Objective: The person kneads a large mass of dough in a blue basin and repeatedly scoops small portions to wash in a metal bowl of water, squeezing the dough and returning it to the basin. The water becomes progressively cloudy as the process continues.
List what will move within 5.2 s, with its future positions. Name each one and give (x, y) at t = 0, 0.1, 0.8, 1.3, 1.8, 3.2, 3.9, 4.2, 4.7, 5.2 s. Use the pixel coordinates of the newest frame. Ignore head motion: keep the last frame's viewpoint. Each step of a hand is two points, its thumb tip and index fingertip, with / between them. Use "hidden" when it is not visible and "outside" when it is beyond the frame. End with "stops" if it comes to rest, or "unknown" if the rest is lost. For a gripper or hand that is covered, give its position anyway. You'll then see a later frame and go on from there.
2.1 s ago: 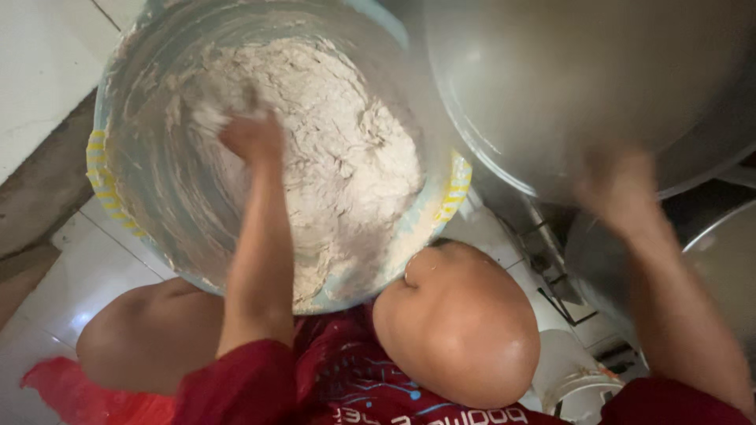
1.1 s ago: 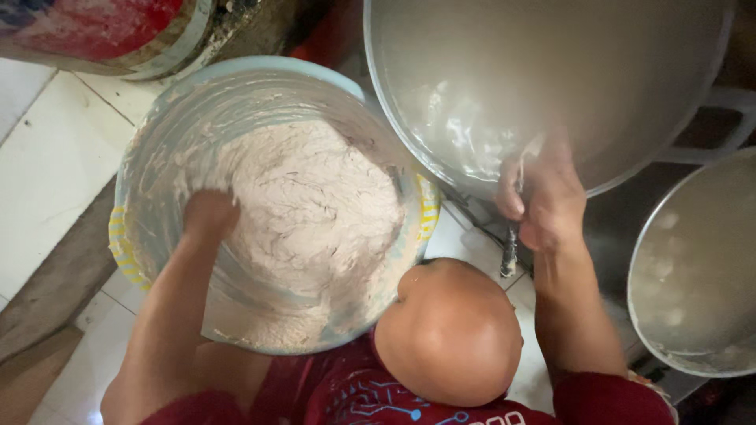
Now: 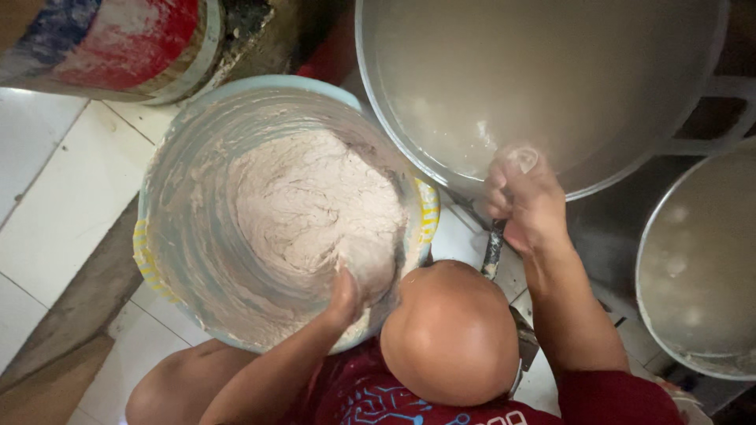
metal spoon with dark handle: (502, 215) (500, 215) (474, 207) (458, 202) (481, 197) (523, 186) (523, 175) (499, 188) (461, 209) (578, 146)
large mass of pale dough: (317, 213) (317, 212) (313, 204) (304, 203) (304, 203) (300, 204) (304, 203) (302, 207) (309, 206) (337, 212)
left hand: (358, 251)/(355, 251) (339, 245)/(330, 245) (380, 231)/(371, 206) (427, 208)/(413, 208) (419, 208)/(399, 210) (416, 197)/(409, 196) (418, 194)/(396, 209) (421, 205)/(416, 194) (372, 206)/(361, 209) (299, 126)/(293, 132)
right hand: (510, 157)/(506, 165) (509, 156)/(491, 181) (548, 120)/(558, 120) (493, 216)/(486, 198) (501, 221)/(492, 204) (524, 189)/(528, 182) (523, 192)/(515, 162) (524, 193)/(522, 176) (484, 225)/(474, 213) (578, 162)/(577, 139)

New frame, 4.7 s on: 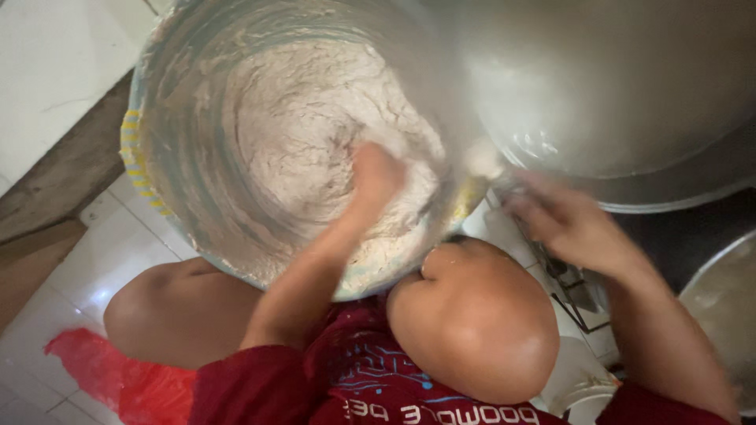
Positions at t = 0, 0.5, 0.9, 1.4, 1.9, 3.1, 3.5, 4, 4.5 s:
metal spoon with dark handle: (506, 181) (665, 143) (632, 165) hidden hidden hidden (483, 182) (491, 173) (499, 165)
large mass of pale dough: (328, 132) (355, 145) (325, 137) (338, 148) (338, 138) (333, 136) (327, 136) (334, 141) (330, 134)
left hand: (399, 149)/(385, 149) (334, 29)/(325, 35) (416, 202)/(409, 198) (271, 173)/(258, 178) (428, 180)/(416, 171) (456, 161)/(442, 144) (448, 178)/(433, 160) (424, 155)/(394, 155) (468, 162)/(444, 134)
right hand: (527, 205)/(517, 189) (657, 163)/(666, 135) (628, 184)/(641, 157) (643, 169)/(659, 160) (591, 162)/(600, 153) (558, 185)/(558, 172) (501, 203)/(485, 177) (564, 110)/(566, 108) (530, 189)/(524, 175)

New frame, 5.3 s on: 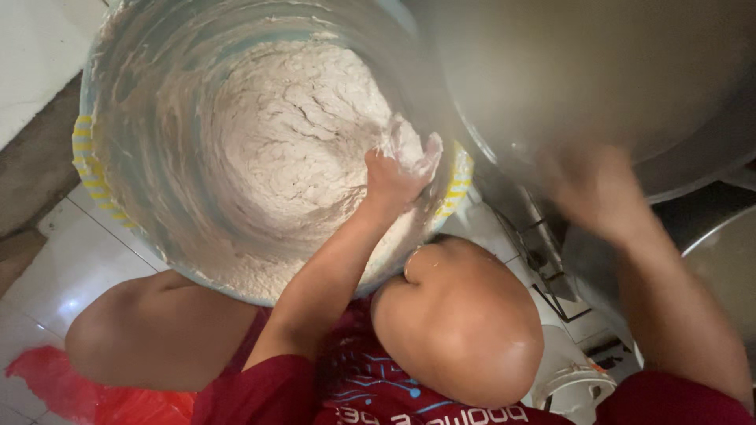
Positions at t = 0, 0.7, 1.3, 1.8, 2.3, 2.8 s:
metal spoon with dark handle: hidden hidden hidden (459, 145) (471, 149) (481, 153)
large mass of pale dough: (302, 132) (315, 142) (301, 134) stops
left hand: (437, 147)/(416, 133) (386, 99)/(346, 112) (431, 123)/(426, 108) (439, 131)/(426, 115) (434, 133)/(423, 119) (399, 128)/(381, 125)
right hand: (531, 164)/(537, 155) (515, 104)/(515, 111) (548, 58)/(556, 50) (480, 167)/(467, 137) (544, 110)/(546, 104) (501, 179)/(491, 174)

